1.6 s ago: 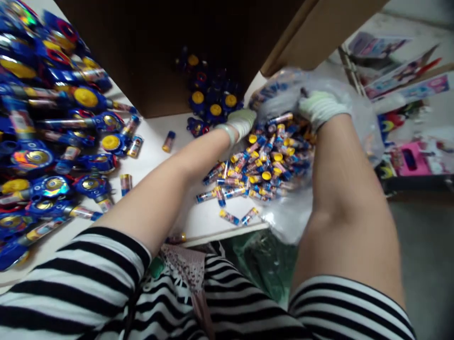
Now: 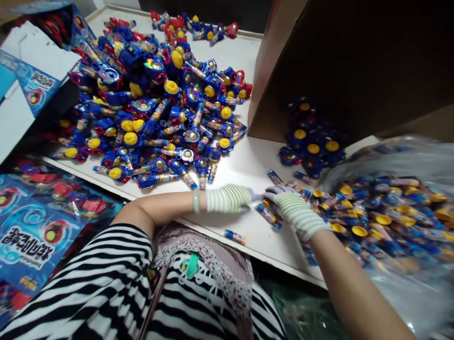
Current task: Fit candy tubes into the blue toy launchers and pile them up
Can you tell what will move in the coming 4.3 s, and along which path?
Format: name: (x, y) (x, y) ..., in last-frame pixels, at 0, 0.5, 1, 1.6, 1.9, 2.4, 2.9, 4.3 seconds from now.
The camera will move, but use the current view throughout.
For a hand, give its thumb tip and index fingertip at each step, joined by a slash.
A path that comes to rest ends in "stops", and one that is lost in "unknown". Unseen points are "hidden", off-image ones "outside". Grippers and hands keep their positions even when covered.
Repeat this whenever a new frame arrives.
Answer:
blue toy launcher with yellow cap: (289, 156) (289, 156) (296, 161) (260, 176) (259, 180) (259, 187) hidden hidden
blue and yellow candy tube: hidden (253, 201) (273, 187) (277, 196) (268, 201) (279, 209) hidden hidden
left hand: (241, 197)/(248, 192) (226, 180)/(228, 176) (293, 166)/(302, 151) (268, 180)/(268, 168) (272, 187)/(266, 176) (273, 199)/(269, 183) unknown
right hand: (269, 200)/(263, 197) (255, 201)/(251, 191) (272, 195)/(268, 184) (275, 199)/(273, 190) (264, 204)/(264, 202) (263, 208)/(255, 214) (306, 210)/(302, 199) (322, 115)/(332, 111)

